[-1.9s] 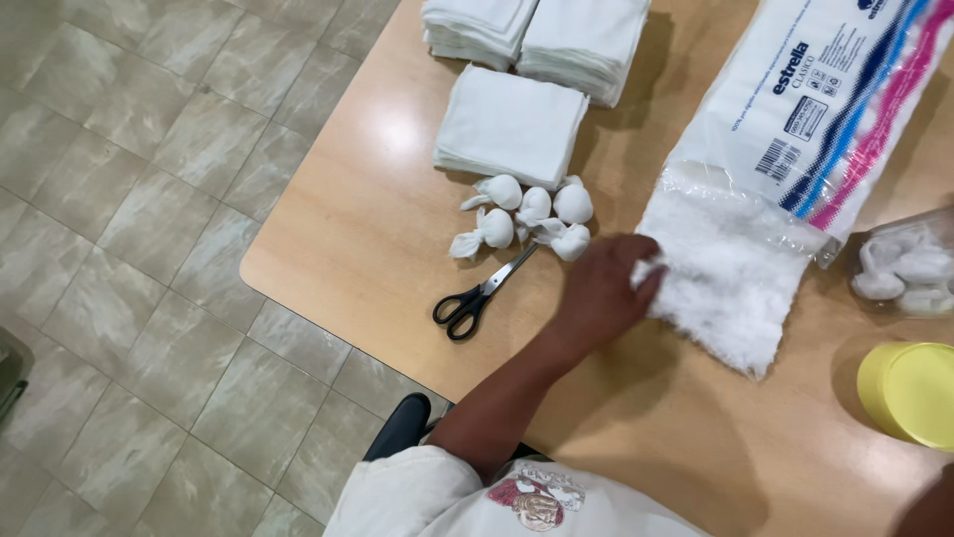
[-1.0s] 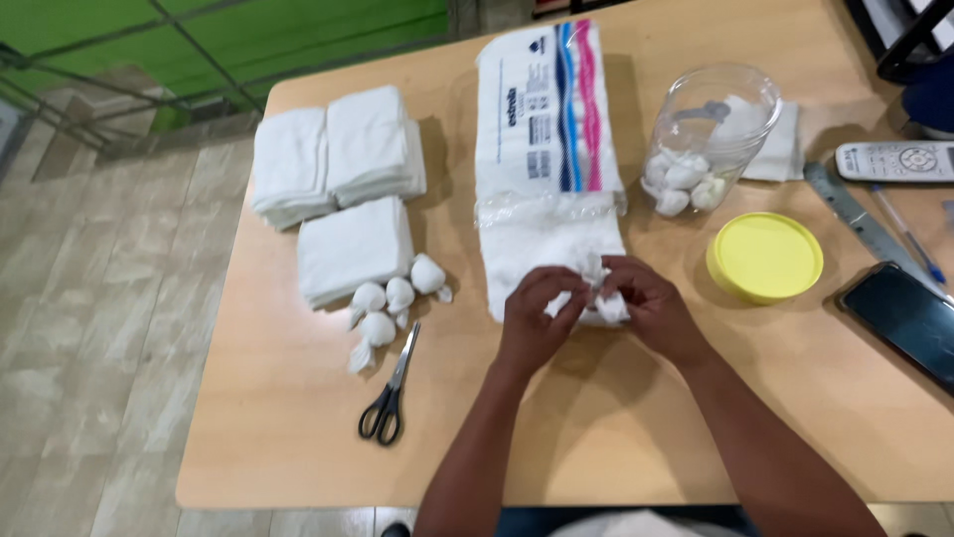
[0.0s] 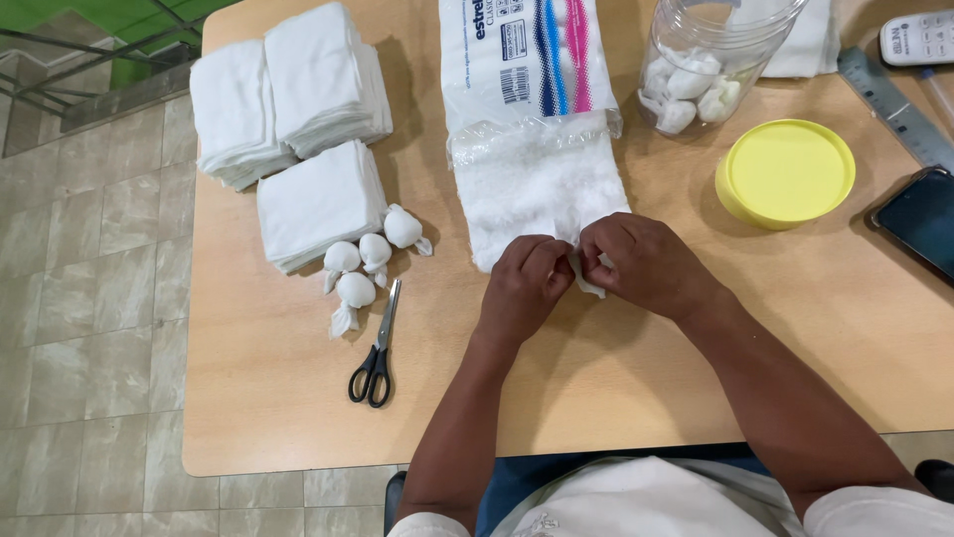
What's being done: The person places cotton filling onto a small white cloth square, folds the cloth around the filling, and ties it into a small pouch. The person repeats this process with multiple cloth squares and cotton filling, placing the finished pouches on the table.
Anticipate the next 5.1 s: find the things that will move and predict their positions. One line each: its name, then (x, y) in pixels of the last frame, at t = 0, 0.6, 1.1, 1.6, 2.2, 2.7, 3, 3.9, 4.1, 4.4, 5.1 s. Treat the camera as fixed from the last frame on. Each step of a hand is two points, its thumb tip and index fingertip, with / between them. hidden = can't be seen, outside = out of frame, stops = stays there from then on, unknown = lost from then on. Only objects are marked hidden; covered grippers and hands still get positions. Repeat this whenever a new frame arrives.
white gauze cloth square: (584, 265) (583, 269) (584, 280) (575, 278) (578, 286) (572, 269) (569, 286) (555, 255) (560, 255) (560, 252) (561, 261)
left hand: (554, 253)/(563, 248) (559, 256)/(567, 248) (562, 272)/(565, 268) (559, 264)/(555, 259) (555, 268)/(558, 266) (541, 247)/(544, 250) (563, 262)/(567, 259) (552, 264)/(544, 250) (534, 244)/(532, 242) (529, 234)/(519, 228) (524, 269)/(517, 257)
right hand: (586, 255)/(598, 257) (582, 256)/(596, 253) (590, 262)/(597, 265) (586, 272)/(597, 272) (592, 268)/(600, 272) (585, 262)/(609, 263) (581, 268)/(605, 273) (585, 250)/(592, 246) (587, 247)/(592, 239) (593, 242)/(586, 236) (629, 246)/(627, 241)

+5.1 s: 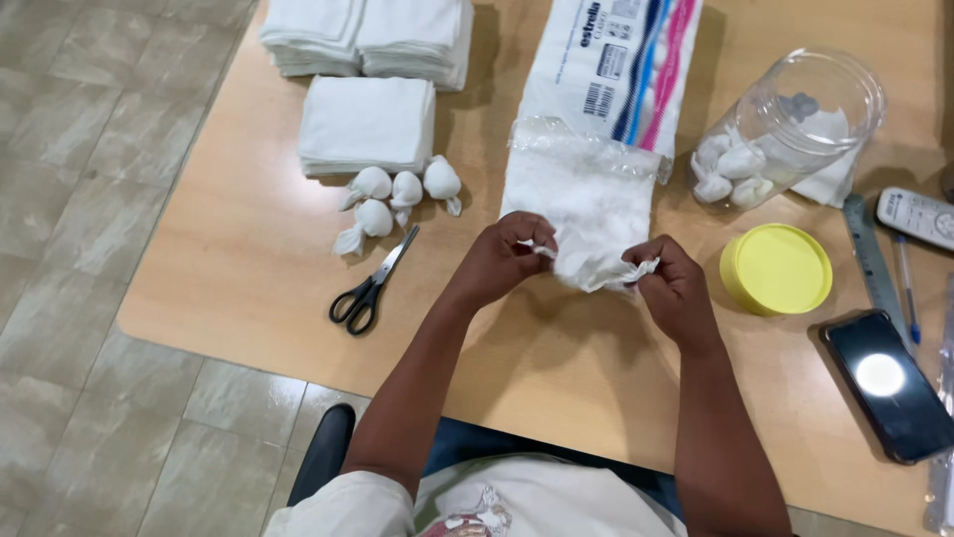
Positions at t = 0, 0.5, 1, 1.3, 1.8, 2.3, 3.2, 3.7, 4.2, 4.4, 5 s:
white gauze cloth square: (593, 265) (546, 334) (547, 311) (515, 295) (508, 289) (472, 286) (557, 287) (521, 293) (518, 288) (518, 288) (529, 292)
small white cotton wad: hidden hidden (548, 298) (560, 305) (552, 295) (570, 320) (573, 341) stops
left hand: (556, 260)/(554, 247) (526, 303)/(525, 292) (504, 303)/(502, 299) (492, 277)/(494, 273) (494, 281)/(496, 273) (442, 262)/(449, 258) (489, 312)/(483, 306) (442, 279)/(445, 284) (447, 281)/(449, 288) (445, 283)/(446, 289) (522, 310)/(523, 308)
right hand: (648, 277)/(651, 272) (558, 321)/(548, 281) (578, 295)/(577, 267) (544, 316)/(542, 277) (527, 313)/(531, 268) (555, 336)/(568, 307) (624, 236)/(627, 232) (584, 250)/(595, 249) (578, 249)/(585, 244) (580, 255)/(587, 244) (557, 287)/(565, 250)

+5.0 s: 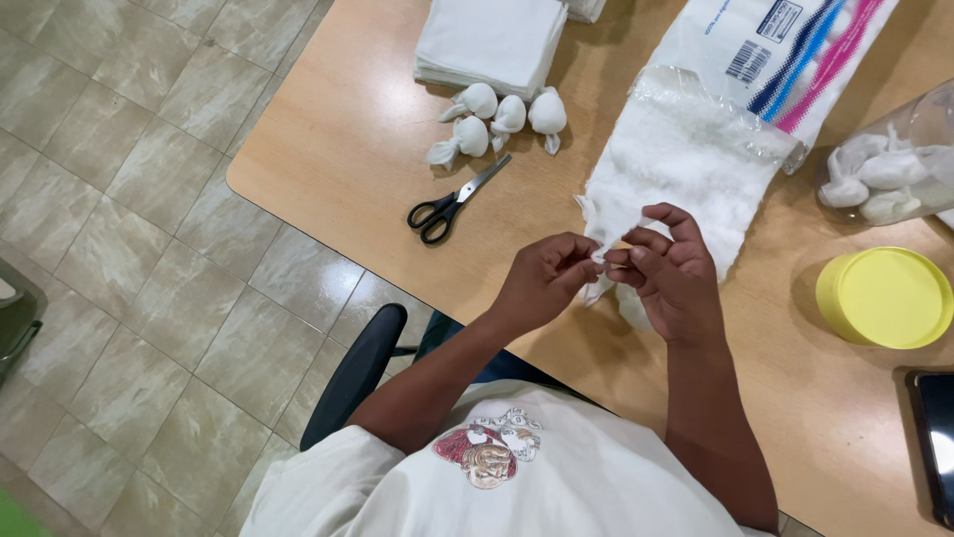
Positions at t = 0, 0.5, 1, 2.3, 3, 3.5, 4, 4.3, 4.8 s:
white gauze cloth square: (608, 246) (602, 252) (605, 249) (709, 231) (679, 248) (599, 271) (592, 277) (601, 274) (605, 281)
white gauze cloth square: hidden hidden hidden (508, 204) (537, 151) stops
small white cotton wad: (632, 309) (632, 309) (632, 309) (632, 309) (632, 309) (639, 305) (646, 301) (675, 307) (714, 303)
left hand: (596, 260)/(597, 259) (588, 247)/(591, 250) (595, 260)/(590, 260) (453, 190)/(466, 181) (532, 162)/(514, 149) (594, 277)/(581, 268) (560, 239)/(562, 206) (611, 314)/(620, 280) (606, 326)/(619, 293)
right hand: (638, 248)/(658, 214) (617, 255)/(649, 245) (608, 258)/(634, 255) (757, 223)/(773, 243) (722, 244)/(740, 234) (623, 287)/(667, 261) (644, 282)/(671, 263) (664, 309)/(686, 282) (720, 321)/(730, 295)

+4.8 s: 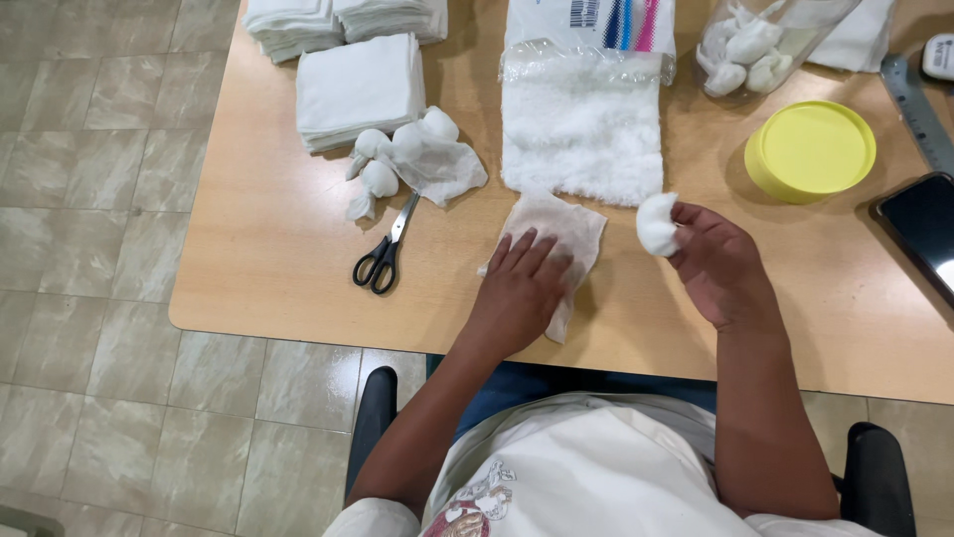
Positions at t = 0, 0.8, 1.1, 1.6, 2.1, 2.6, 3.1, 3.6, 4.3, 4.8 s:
white gauze cloth square: (555, 251) (552, 268) (556, 268) (556, 266) (558, 264) (547, 263) (539, 267) (541, 265) (574, 226) (595, 240)
small white cotton wad: (657, 224) (559, 245) (557, 254) (559, 253) (559, 253) (550, 253) (545, 261) hidden hidden hidden
left hand: (574, 292)/(573, 256) (538, 309)/(541, 298) (550, 311)/(548, 308) (506, 295)/(486, 269) (501, 288)/(495, 288) (487, 266)/(484, 264) (512, 233)/(501, 239) (551, 267)/(551, 266) (574, 232)/(571, 231) (590, 232)/(581, 229)
right hand: (671, 237)/(668, 210) (551, 270)/(562, 228) (556, 271)/(560, 235) (595, 243)/(597, 209) (607, 242)/(614, 238) (614, 247)/(595, 234) (598, 285)/(589, 279) (564, 299)/(567, 301) (585, 221)/(584, 222) (594, 211)/(595, 212)

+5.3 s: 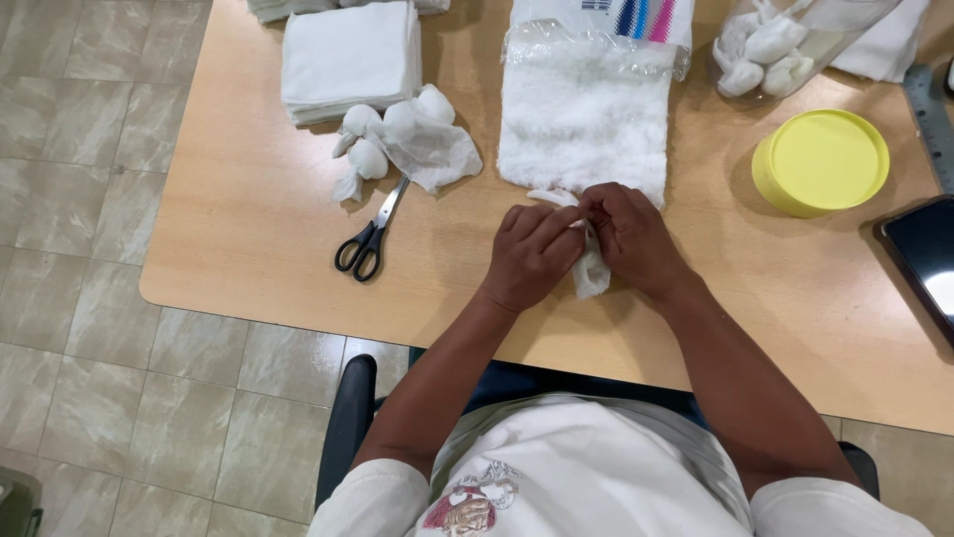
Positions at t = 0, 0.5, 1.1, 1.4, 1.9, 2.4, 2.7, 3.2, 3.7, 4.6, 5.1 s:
white gauze cloth square: (586, 251) (582, 239) (578, 226) (576, 222) (588, 215) (588, 238) (585, 235) (586, 240) (588, 238) (565, 214) (591, 236)
left hand: (585, 229)/(575, 233) (573, 232)/(565, 233) (563, 220)/(557, 222) (562, 221)/(558, 223) (544, 207)/(541, 210) (580, 228)/(575, 226) (580, 237)/(580, 223) (581, 236)/(580, 221) (581, 234)/(577, 221) (569, 226)/(570, 234) (574, 228)/(570, 222)
right hand: (591, 206)/(585, 206) (591, 229)/(590, 204) (581, 220)/(587, 216) (586, 217)/(591, 217) (619, 208)/(626, 207) (589, 221)/(593, 222) (589, 220)/(597, 221) (589, 223)/(590, 215) (589, 211)/(590, 209) (580, 236)/(581, 236) (604, 238)/(592, 217)

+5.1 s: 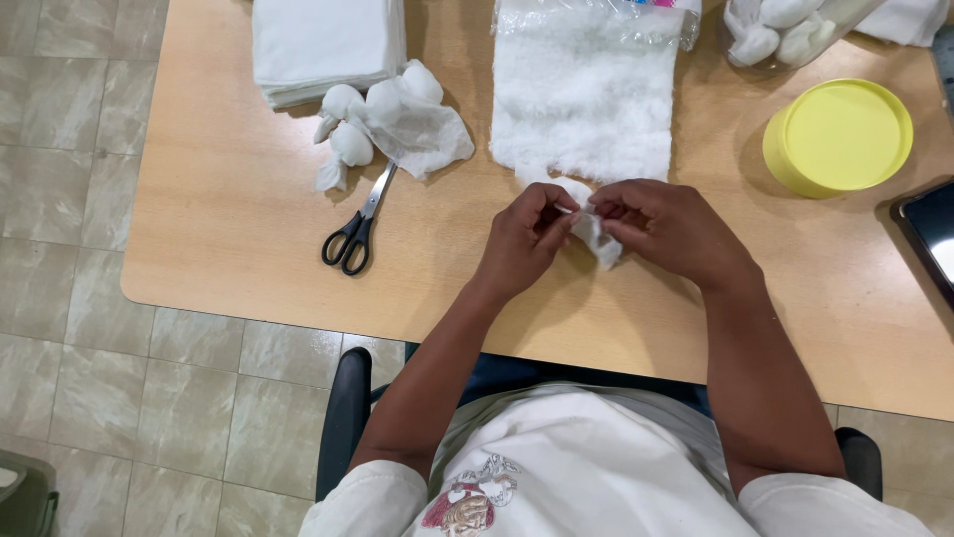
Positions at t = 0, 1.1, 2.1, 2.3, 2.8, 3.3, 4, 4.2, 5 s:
white gauze cloth square: (590, 224) (575, 208) (572, 202) (575, 202) (581, 206) (563, 190) (572, 187) (567, 187) (590, 183)
left hand: (573, 216)/(569, 209) (575, 213)/(573, 211) (556, 214)/(564, 213) (551, 215)/(566, 213) (561, 217)/(579, 208) (575, 209)/(576, 197) (563, 192)/(562, 199) (561, 194)/(563, 201) (589, 184)/(589, 177)
right hand: (605, 227)/(591, 204) (571, 233)/(588, 207) (595, 188)/(592, 187) (603, 183)/(599, 185) (596, 189)/(590, 185) (577, 206)/(595, 193) (565, 219)/(568, 208) (562, 218)/(563, 211) (603, 180)/(604, 181)

